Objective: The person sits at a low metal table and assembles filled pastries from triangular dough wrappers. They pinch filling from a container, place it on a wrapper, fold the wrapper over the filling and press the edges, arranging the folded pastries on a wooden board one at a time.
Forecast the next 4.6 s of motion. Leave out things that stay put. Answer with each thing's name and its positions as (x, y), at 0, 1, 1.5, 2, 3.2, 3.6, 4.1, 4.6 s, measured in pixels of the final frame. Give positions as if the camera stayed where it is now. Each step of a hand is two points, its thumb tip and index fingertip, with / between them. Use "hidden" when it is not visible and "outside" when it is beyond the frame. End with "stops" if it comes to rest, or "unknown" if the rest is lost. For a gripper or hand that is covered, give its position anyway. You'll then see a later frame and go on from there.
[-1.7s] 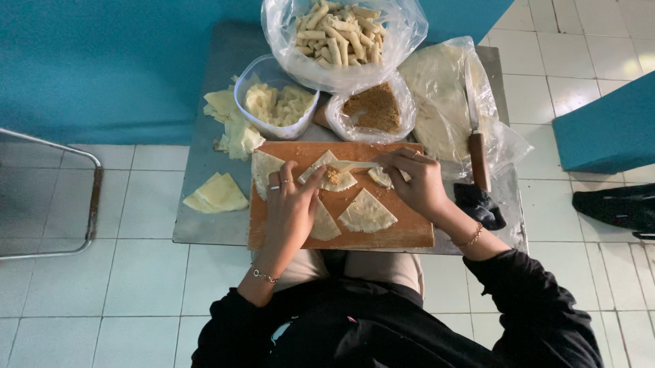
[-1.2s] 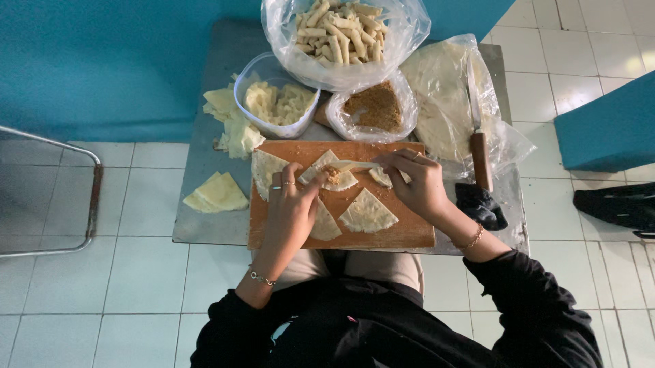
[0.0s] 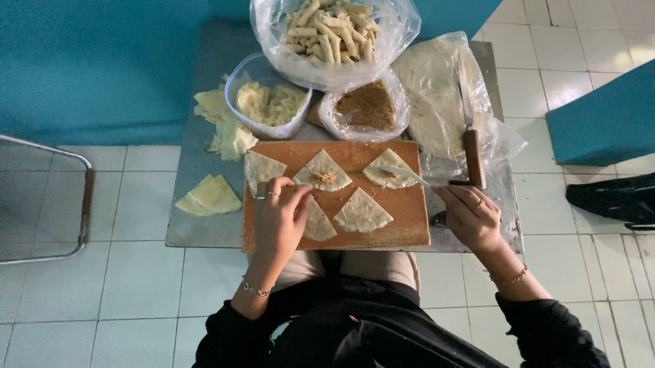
small white plastic spoon: (407, 174) (366, 114) (392, 116) (393, 201) (405, 137) (368, 116) (416, 149) (416, 164)
left hand: (308, 198)/(307, 188) (297, 211)/(294, 197) (298, 222)/(291, 218) (300, 222)/(292, 210) (355, 224)/(358, 207) (344, 223)/(342, 217) (351, 211)/(349, 197) (370, 177)/(386, 162)
right hand: (453, 194)/(440, 186) (388, 108)/(384, 103) (432, 115)/(426, 109) (434, 196)/(429, 190) (445, 141)/(439, 133) (398, 109)/(393, 103) (456, 143)/(449, 140) (454, 162)/(446, 158)

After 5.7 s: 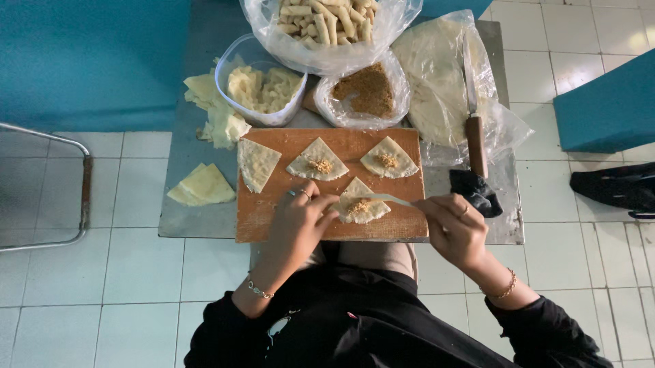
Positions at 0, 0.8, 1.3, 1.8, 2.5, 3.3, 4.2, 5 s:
small white plastic spoon: (381, 197) (392, 168) (364, 91) (384, 94) (360, 102) stops
left hand: (336, 214)/(335, 201) (338, 202)/(331, 200) (281, 205)/(277, 197) (281, 211)/(271, 204) (281, 212)/(275, 213) (277, 212)/(268, 197) (294, 203)/(292, 183) (305, 198)/(301, 177)
right hand: (434, 207)/(420, 200) (439, 165)/(432, 158) (381, 88)/(374, 83) (422, 89)/(415, 83) (388, 99)/(380, 92) (271, 84)/(258, 70) (335, 138)/(317, 113) (347, 156)/(318, 134)

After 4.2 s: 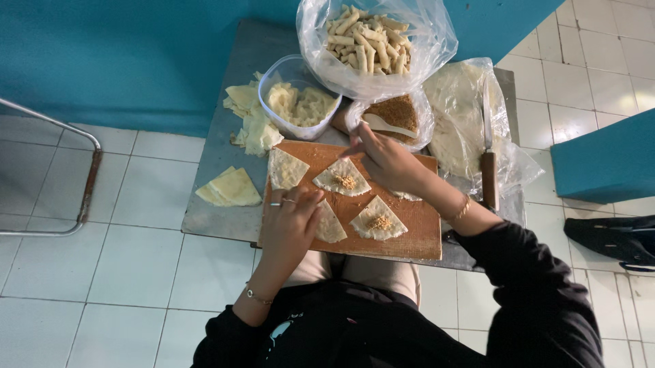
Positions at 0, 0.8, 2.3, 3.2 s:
left hand: (320, 212)/(321, 193) (331, 210)/(329, 189) (374, 211)/(370, 197) (376, 182)/(379, 180)
right hand: (367, 156)/(354, 132) (372, 174)/(350, 151) (446, 174)/(452, 158) (444, 176)/(452, 160)

